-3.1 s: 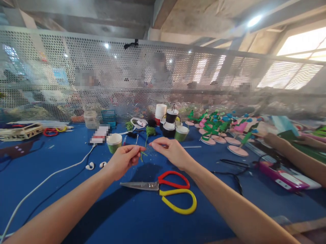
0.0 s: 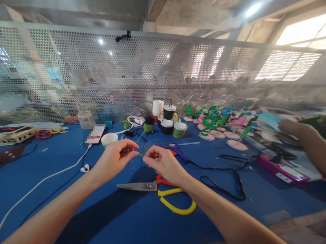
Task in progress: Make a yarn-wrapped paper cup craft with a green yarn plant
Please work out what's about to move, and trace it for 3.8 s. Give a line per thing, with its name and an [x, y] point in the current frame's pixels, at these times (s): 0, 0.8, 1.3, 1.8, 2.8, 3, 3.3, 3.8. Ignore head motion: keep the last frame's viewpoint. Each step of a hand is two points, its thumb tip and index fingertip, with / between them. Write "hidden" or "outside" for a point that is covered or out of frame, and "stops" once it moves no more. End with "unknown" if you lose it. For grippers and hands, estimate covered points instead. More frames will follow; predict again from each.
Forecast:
thin wire stem: [141, 155] [141, 156] [142, 157] [142, 156] [143, 156] [143, 158] [143, 166] [144, 157]
left hand: [139, 152]/[138, 150] [136, 154]/[136, 155] [138, 156]/[136, 159] [138, 156]/[137, 159] [139, 157]/[137, 160] [139, 159]/[139, 162] [138, 161]/[139, 166] [142, 159]/[139, 163]
right hand: [143, 158]/[147, 161] [144, 160]/[148, 162] [145, 160]/[148, 164] [146, 160]/[149, 163] [146, 159]/[150, 162] [147, 160]/[150, 163] [149, 168]/[149, 173] [146, 159]/[150, 161]

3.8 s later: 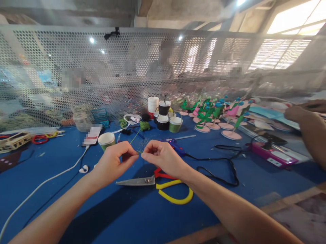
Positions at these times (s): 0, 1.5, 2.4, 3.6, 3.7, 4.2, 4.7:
right hand: [142, 155]/[146, 157] [143, 154]/[147, 157] [147, 161]/[145, 164] [147, 161]/[146, 163] [146, 164]/[145, 167] [147, 160]/[146, 162] [146, 161]/[146, 163]

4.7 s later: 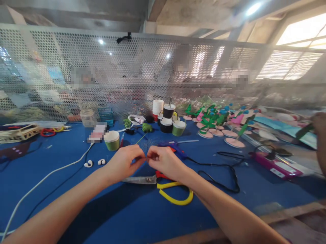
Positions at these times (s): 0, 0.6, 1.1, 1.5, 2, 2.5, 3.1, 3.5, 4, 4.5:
thin wire stem: [147, 157] [145, 162] [148, 154] [145, 155] [146, 153] [144, 151] [142, 156] [146, 149] [142, 158] [145, 149]
left hand: [144, 158]/[144, 162] [143, 158]/[143, 161] [145, 157]/[146, 160] [143, 154]/[142, 156] [144, 155]/[144, 159] [143, 152]/[141, 155] [140, 151]/[140, 155] [145, 152]/[144, 155] [141, 154]/[140, 157] [147, 149]/[145, 150]
right hand: [149, 160]/[150, 162] [148, 165]/[149, 167] [149, 154]/[151, 157] [147, 159]/[149, 159] [149, 154]/[148, 156] [147, 153]/[148, 154] [148, 159]/[145, 162] [148, 150]/[150, 151] [146, 161]/[145, 163] [146, 150]/[149, 150]

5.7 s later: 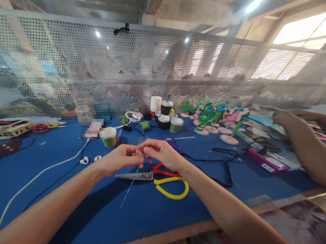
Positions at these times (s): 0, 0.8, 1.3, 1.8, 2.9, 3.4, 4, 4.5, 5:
thin wire stem: [135, 172] [138, 167] [135, 172] [132, 171] [134, 170] [135, 167] [140, 159] [141, 165] [142, 174]
green yarn strand: [141, 138] [140, 140] [139, 139] [139, 140] [139, 139] [140, 139] [143, 140] [142, 144] [140, 145]
left hand: [145, 159]/[142, 161] [146, 156]/[142, 162] [145, 156]/[142, 161] [146, 158]/[142, 163] [143, 155]/[140, 160] [146, 156]/[142, 161] [148, 151]/[142, 154] [147, 157]/[142, 159] [147, 159]/[141, 163]
right hand: [143, 149]/[137, 150] [140, 151]/[147, 156] [142, 148]/[148, 154] [141, 147]/[149, 157] [142, 147]/[148, 154] [144, 145]/[145, 154] [140, 143]/[147, 148] [144, 148]/[142, 150] [141, 151]/[144, 154]

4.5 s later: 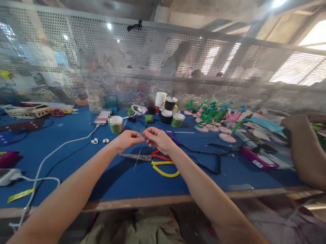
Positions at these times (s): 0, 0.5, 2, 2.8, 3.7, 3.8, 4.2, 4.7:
thin wire stem: [141, 146] [142, 152] [137, 151] stops
right hand: [145, 132]/[143, 134] [142, 134]/[145, 138] [142, 134]/[141, 138] [141, 136]/[141, 137] [140, 137]/[143, 139] [140, 136]/[145, 139] [138, 137]/[146, 140] [141, 136]/[146, 138]

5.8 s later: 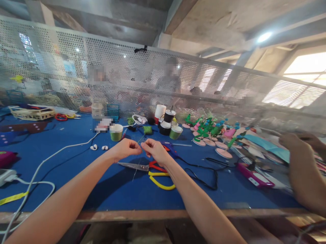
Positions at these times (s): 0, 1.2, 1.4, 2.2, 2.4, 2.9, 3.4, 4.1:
thin wire stem: [140, 158] [139, 161] [140, 159] [139, 157] [138, 151] [140, 150] [140, 156] [135, 155]
left hand: [143, 152]/[140, 154] [146, 151]/[141, 153] [146, 151]/[140, 154] [144, 148]/[139, 150] [141, 142]/[138, 144] [142, 141]/[139, 144] [146, 153]/[141, 155] [144, 154]/[141, 154]
right hand: [140, 144]/[146, 148] [139, 144]/[146, 149] [142, 143]/[143, 146] [142, 141]/[142, 148] [135, 150]/[139, 151] [134, 151]/[140, 152] [143, 142]/[143, 146] [141, 142]/[147, 149]

